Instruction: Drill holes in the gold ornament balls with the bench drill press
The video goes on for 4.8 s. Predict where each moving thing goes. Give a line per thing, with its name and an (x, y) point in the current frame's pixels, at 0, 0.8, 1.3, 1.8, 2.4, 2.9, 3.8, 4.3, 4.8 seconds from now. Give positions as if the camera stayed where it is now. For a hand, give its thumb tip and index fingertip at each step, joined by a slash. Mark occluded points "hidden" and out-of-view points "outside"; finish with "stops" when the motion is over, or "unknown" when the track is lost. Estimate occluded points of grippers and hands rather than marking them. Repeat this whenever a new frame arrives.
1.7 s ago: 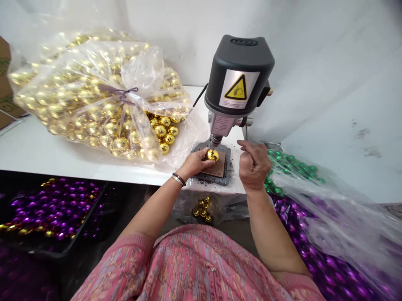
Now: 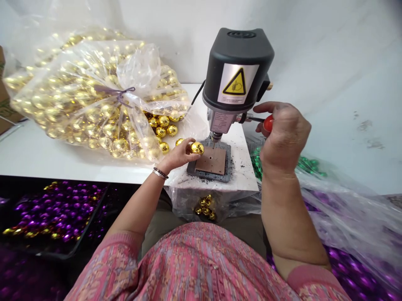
drill press lever with red knob: (267, 124) (266, 124) (267, 125) (255, 145) (250, 146) (270, 117) (268, 123) (267, 124) (261, 136)
gold ornament ball: (197, 149) (205, 151) (214, 153) (214, 154) (213, 154) (210, 158) hidden hidden hidden
gold ornament ball: (180, 143) (180, 143) (180, 143) (180, 143) (180, 143) (180, 143) (189, 143) (208, 152) (214, 154)
left hand: (198, 156)/(196, 142) (205, 150)/(205, 153) (213, 158)/(211, 148) (215, 160)/(213, 151) (214, 160)/(213, 149) (212, 167)/(213, 153) (190, 145)/(191, 140) (210, 157)/(204, 148) (214, 161)/(212, 147)
right hand: (277, 107)/(253, 111) (277, 105)/(252, 113) (275, 104)/(252, 116) (255, 140)/(242, 131) (248, 147)/(237, 137) (283, 96)/(257, 99) (279, 106)/(253, 115) (277, 101)/(252, 116) (263, 124)/(248, 119)

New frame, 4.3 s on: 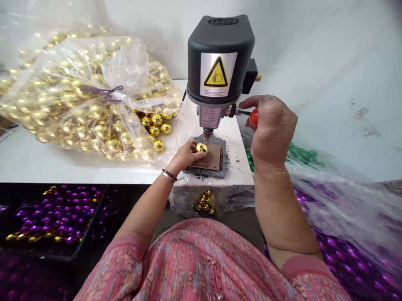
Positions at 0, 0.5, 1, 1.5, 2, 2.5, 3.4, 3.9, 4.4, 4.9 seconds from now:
drill press lever with red knob: (254, 117) (249, 129) (242, 139) (239, 140) (253, 121) (252, 122) (251, 124) (253, 115) (255, 109) (253, 116)
gold ornament ball: (201, 149) (207, 150) (207, 150) (207, 151) (205, 166) hidden hidden hidden hidden hidden
gold ornament ball: (158, 145) (158, 145) (158, 145) (158, 145) (158, 145) (163, 145) (192, 149) (202, 149) (207, 150) (207, 150)
left hand: (204, 154)/(198, 145) (209, 158)/(206, 144) (209, 158)/(206, 142) (209, 158)/(207, 144) (205, 171)/(205, 155) (164, 149)/(162, 144) (198, 155)/(195, 141) (206, 158)/(201, 142) (209, 157)/(208, 142) (211, 155)/(208, 144)
right hand: (262, 92)/(239, 110) (251, 118)/(235, 113) (244, 138)/(232, 123) (238, 143)/(227, 135) (264, 104)/(240, 104) (262, 107)/(238, 114) (261, 105)/(237, 114) (263, 96)/(240, 108) (265, 86)/(243, 100) (257, 100)/(239, 106)

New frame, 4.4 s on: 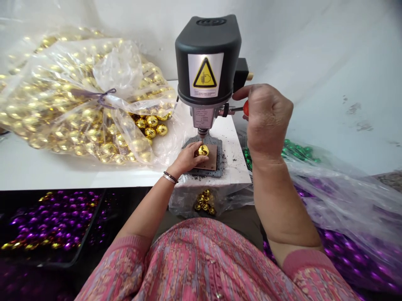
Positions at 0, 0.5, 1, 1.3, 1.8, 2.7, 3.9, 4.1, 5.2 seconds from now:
drill press lever with red knob: (246, 108) (244, 116) (236, 136) (239, 140) (232, 137) (237, 118) (241, 124) (242, 129) (235, 121)
gold ornament ball: (203, 150) (202, 150) (201, 150) (201, 150) (199, 150) (185, 217) hidden hidden hidden
large clear bag of gold balls: (87, 101) (87, 101) (87, 101) (87, 101) (87, 101) (87, 101) (96, 111) (91, 108) (86, 101)
left hand: (206, 156)/(204, 142) (207, 155)/(205, 144) (207, 155)/(205, 145) (207, 156)/(205, 146) (206, 156)/(205, 145) (161, 130)/(160, 123) (114, 105)/(115, 116) (111, 104)/(115, 112) (180, 160)/(182, 152)
right hand: (255, 85)/(234, 100) (248, 99)/(230, 105) (237, 134)/(223, 122) (231, 132)/(223, 127) (230, 139)/(222, 130) (242, 108)/(230, 109) (242, 124)/(235, 114) (241, 123)/(236, 114) (240, 115)/(226, 114)

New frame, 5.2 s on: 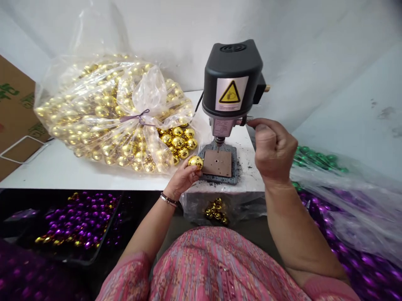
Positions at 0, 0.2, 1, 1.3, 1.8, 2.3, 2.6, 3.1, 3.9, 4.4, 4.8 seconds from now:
drill press lever with red knob: (255, 130) (257, 131) (256, 127) (261, 112) (261, 106) (270, 128) (261, 145) (253, 142) (262, 126) stops
gold ornament ball: (195, 163) (204, 163) (213, 156) (211, 155) (215, 156) (218, 157) (218, 157) (218, 157) (216, 173) hidden hidden
left hand: (198, 166)/(198, 158) (209, 167)/(203, 155) (216, 160)/(215, 152) (214, 157)/(214, 154) (218, 161)/(216, 150) (221, 163)/(220, 151) (222, 163)/(219, 151) (221, 163)/(221, 155) (211, 168)/(210, 153) (180, 148)/(181, 136) (211, 159)/(210, 157)
right hand: (260, 125)/(246, 124) (260, 124)/(244, 123) (260, 122)/(245, 124) (268, 88)/(261, 109) (271, 74)/(266, 98) (262, 117)/(249, 110) (254, 140)/(256, 117) (253, 146)/(250, 127) (270, 111)/(253, 107) (268, 114)/(250, 112) (268, 113)/(249, 111)

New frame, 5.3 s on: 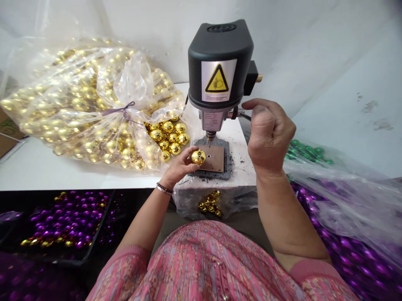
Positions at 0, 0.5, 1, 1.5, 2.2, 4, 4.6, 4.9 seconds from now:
drill press lever with red knob: (251, 119) (251, 127) (249, 127) (249, 123) (250, 118) (255, 103) (251, 141) (248, 142)
gold ornament ball: (198, 157) (138, 199) hidden hidden hidden hidden hidden hidden
gold ornament ball: (165, 156) (165, 156) (165, 157) (181, 148) (202, 154) (209, 151) stops
left hand: (199, 166)/(199, 147) (129, 200)/(133, 194) (164, 161)/(165, 154) (185, 153)/(183, 147) (203, 154)/(203, 148) (212, 159)/(209, 144) (212, 159)/(211, 145) (213, 159)/(212, 147)
right hand: (259, 106)/(240, 106) (260, 117)/(240, 111) (257, 116)/(240, 114) (256, 114)/(239, 114) (255, 113)/(238, 115) (264, 78)/(243, 87) (245, 136)/(254, 106) (246, 140)/(250, 114)

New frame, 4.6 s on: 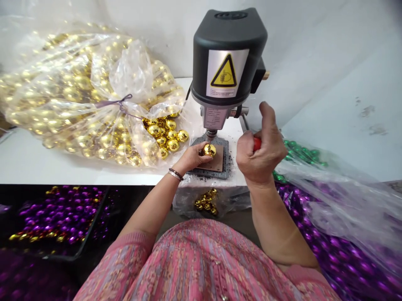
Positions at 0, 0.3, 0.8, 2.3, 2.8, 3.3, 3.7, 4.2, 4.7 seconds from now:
drill press lever with red knob: (254, 141) (251, 142) (253, 125) hidden hidden (261, 102) (249, 135) (245, 137) (258, 89)
gold ornament ball: (183, 135) (183, 135) (183, 135) (199, 149) (204, 149) (209, 151) (209, 150) (209, 150) (207, 154)
left hand: (211, 158)/(210, 143) (212, 158)/(211, 145) (212, 158)/(211, 146) (203, 152)/(199, 145) (207, 153)/(203, 145) (213, 158)/(210, 145) (212, 158)/(209, 144) (212, 158)/(210, 145) (211, 162)/(209, 149)
right hand: (248, 136)/(259, 105) (248, 141)/(255, 113) (260, 120)/(248, 111) unknown

